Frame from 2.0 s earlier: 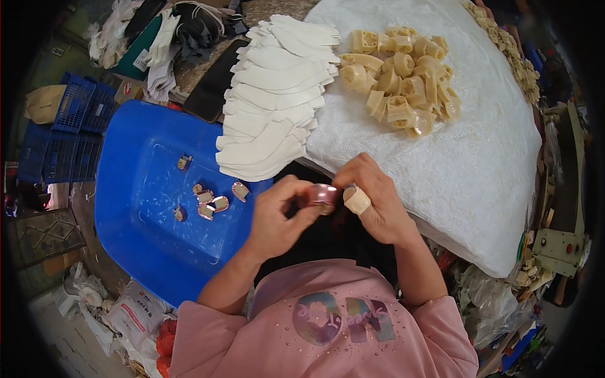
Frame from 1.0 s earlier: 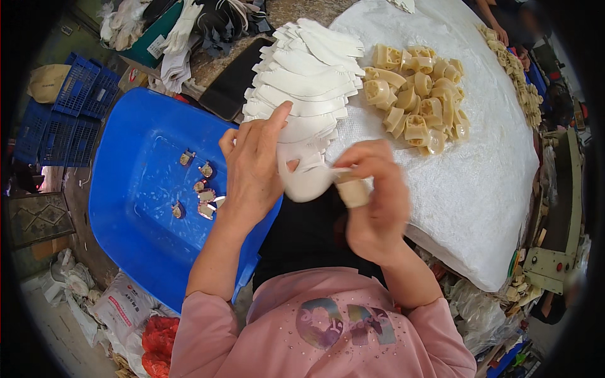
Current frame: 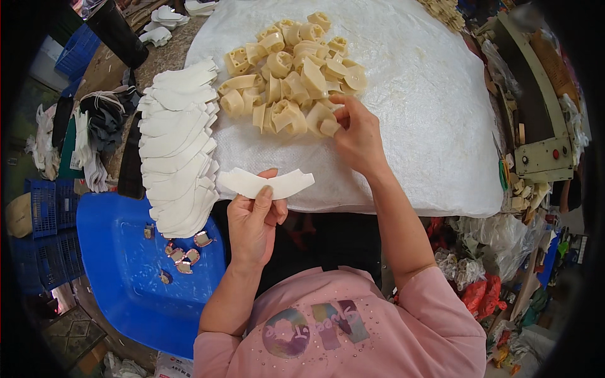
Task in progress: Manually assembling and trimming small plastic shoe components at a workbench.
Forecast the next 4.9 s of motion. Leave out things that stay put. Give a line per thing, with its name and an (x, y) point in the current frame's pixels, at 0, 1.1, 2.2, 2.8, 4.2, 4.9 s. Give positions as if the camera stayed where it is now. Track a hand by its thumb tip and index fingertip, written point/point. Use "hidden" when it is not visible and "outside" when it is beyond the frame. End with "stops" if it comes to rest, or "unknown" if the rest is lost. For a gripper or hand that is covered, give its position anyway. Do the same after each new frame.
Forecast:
white-backed rose-gold cover strip: (266, 184) (265, 188) (270, 213) (278, 212) (292, 240) (306, 213)
beige plastic shoe heel: (320, 117) (346, 167) (299, 218) (293, 205) (297, 224) (303, 226)
left hand: (267, 188)/(274, 171) (249, 188)/(268, 170) (273, 220)/(289, 198) (280, 215)/(284, 202) (294, 228)/(291, 229) (294, 236)/(294, 235)
right hand: (334, 123)/(331, 102) (351, 173)/(350, 156) (305, 211)/(311, 205) (309, 217)/(309, 216) (303, 234)/(305, 225) (334, 210)/(317, 205)

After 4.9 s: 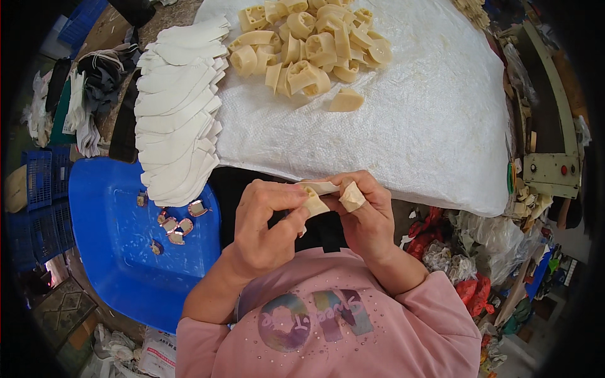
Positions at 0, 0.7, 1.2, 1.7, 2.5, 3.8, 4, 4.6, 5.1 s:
white-backed rose-gold cover strip: (318, 187) (296, 218) (303, 204) (297, 193) (305, 195) (287, 181) (289, 184) (285, 181) (295, 179)
beige plastic shoe heel: (314, 202) (311, 201) (313, 196) (311, 188) (320, 194) (306, 198) (300, 191) (303, 185) (309, 186)
left hand: (301, 212)/(303, 211) (296, 203)/(293, 209) (306, 201)/(302, 198) (313, 194)/(306, 185) (315, 219)/(316, 210) (287, 186)/(289, 157) (294, 187)/(290, 154) (251, 209)/(275, 130) (284, 228)/(280, 131)
right hand: (349, 188)/(330, 180) (330, 194)/(312, 160) (315, 182)/(305, 151) (321, 189)/(319, 176) (325, 203)/(322, 160) (308, 202)/(291, 176) (307, 195)/(291, 166) (313, 184)/(314, 161) (302, 195)/(306, 172)

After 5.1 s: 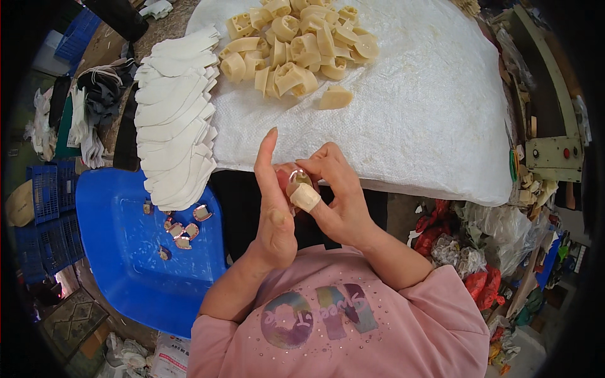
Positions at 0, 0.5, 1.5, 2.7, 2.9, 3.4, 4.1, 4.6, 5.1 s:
white-backed rose-gold cover strip: (285, 177) (274, 173) (302, 174) (309, 166) (301, 162) (291, 176) (195, 214) (180, 212) (180, 212)
beige plastic shoe heel: (299, 182) (290, 176) (300, 178) (307, 185) (305, 180) (302, 174) (209, 209) (191, 207) (191, 207)
left hand: (269, 221)/(270, 132) (229, 199)/(262, 133) (325, 207)/(291, 146) (319, 185)/(291, 167) (311, 179)/(286, 166) (295, 192)/(291, 178) (190, 226)/(180, 216) (208, 146)/(198, 123) (222, 148)/(208, 114)
right hand: (295, 192)/(297, 170) (289, 193)/(292, 165) (307, 182)/(305, 167) (324, 165)/(301, 170) (309, 169)/(294, 166) (295, 185)/(289, 161) (234, 151)/(216, 133) (220, 79)/(203, 69) (205, 90)/(216, 72)

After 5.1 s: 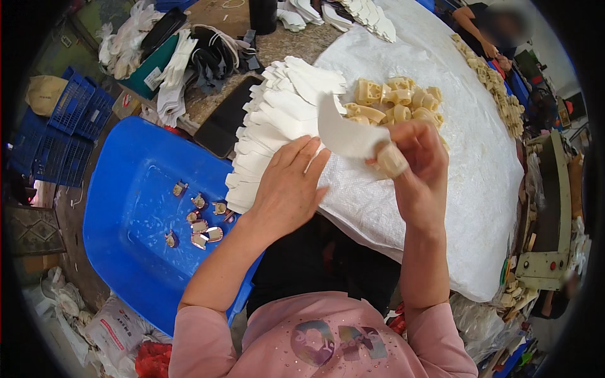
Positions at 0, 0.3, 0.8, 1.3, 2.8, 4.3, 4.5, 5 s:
beige plastic shoe heel: (412, 186) (412, 186) (401, 192) (405, 235) (371, 231) (368, 249) (370, 238) (377, 253)
white-backed rose-gold cover strip: (346, 134) (342, 203) (345, 202) (362, 208) (363, 228) hidden (361, 249) (394, 239)
left hand: (324, 186)/(328, 153) (337, 193)/(349, 184) (342, 203)/(353, 192) (355, 205)/(367, 198) (366, 230)/(368, 223) (374, 248)/(369, 248) (363, 239)/(368, 240) (371, 256)/(379, 254)
right hand: (378, 150)/(387, 141) (385, 215)/(387, 203) (411, 207)/(411, 182) (405, 238)/(425, 222) (381, 248)/(382, 245) (373, 258)/(376, 252) (372, 252)/(384, 242) (403, 244)/(391, 237)

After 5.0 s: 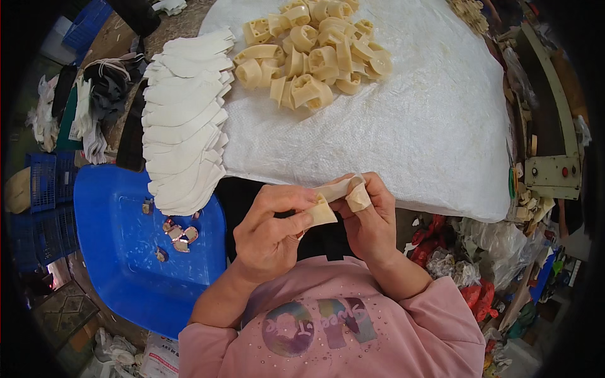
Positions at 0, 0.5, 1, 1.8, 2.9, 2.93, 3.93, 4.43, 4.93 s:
beige plastic shoe heel: (320, 211) (319, 195) (319, 213) (319, 190) (316, 211) (319, 212) (309, 198) (315, 199) (307, 193)
white-backed rose-gold cover strip: (335, 189) (315, 199) (312, 210) (307, 190) (307, 196) (310, 197) (302, 185) (303, 195) (293, 184)
left hand: (309, 218)/(309, 216) (310, 207)/(313, 202) (313, 215)/(310, 219) (320, 194)/(314, 188) (303, 204)/(310, 167) (301, 204)/(311, 168) (300, 194)/(307, 157) (321, 216)/(301, 156) (292, 214)/(277, 143)
right hand: (352, 191)/(335, 185) (334, 200)/(322, 190) (322, 210)/(312, 182) (328, 191)/(329, 181) (319, 212)/(315, 188) (322, 213)/(315, 188) (321, 198)/(299, 176) (322, 182)/(303, 174) (336, 185)/(305, 159)

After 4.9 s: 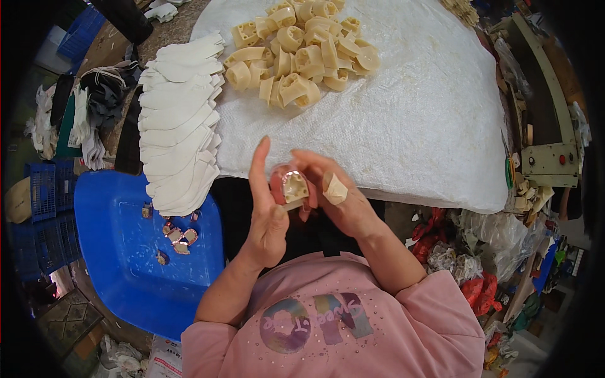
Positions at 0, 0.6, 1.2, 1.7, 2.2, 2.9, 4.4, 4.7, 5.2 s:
beige plastic shoe heel: (295, 188) (305, 198) (309, 205) (303, 195) (295, 198) (199, 233) hidden hidden hidden
white-backed rose-gold cover strip: (282, 180) (299, 212) (309, 223) (307, 176) (304, 198) (204, 231) hidden hidden hidden
white-backed rose-gold cover strip: hidden hidden hidden hidden hidden hidden (245, 158) (259, 133) (261, 140)
beige plastic shoe heel: (299, 90) (299, 90) (299, 90) (299, 90) (299, 90) (299, 90) (299, 90) (298, 94) (332, 134)
left hand: (280, 208)/(266, 141) (296, 210)/(293, 175) (317, 210)/(293, 189) (322, 196)/(288, 185) (308, 205)/(293, 188) (215, 234)/(206, 228) (236, 157)/(260, 140) (252, 130)/(276, 113) (255, 140)/(272, 124)
right hand: (324, 179)/(293, 155) (319, 173)/(309, 178) (321, 189)/(304, 189) (323, 179)/(299, 171) (319, 199)/(294, 174) (259, 169)/(247, 149) (313, 123)/(306, 101) (318, 116)/(311, 82) (350, 140)/(348, 117)

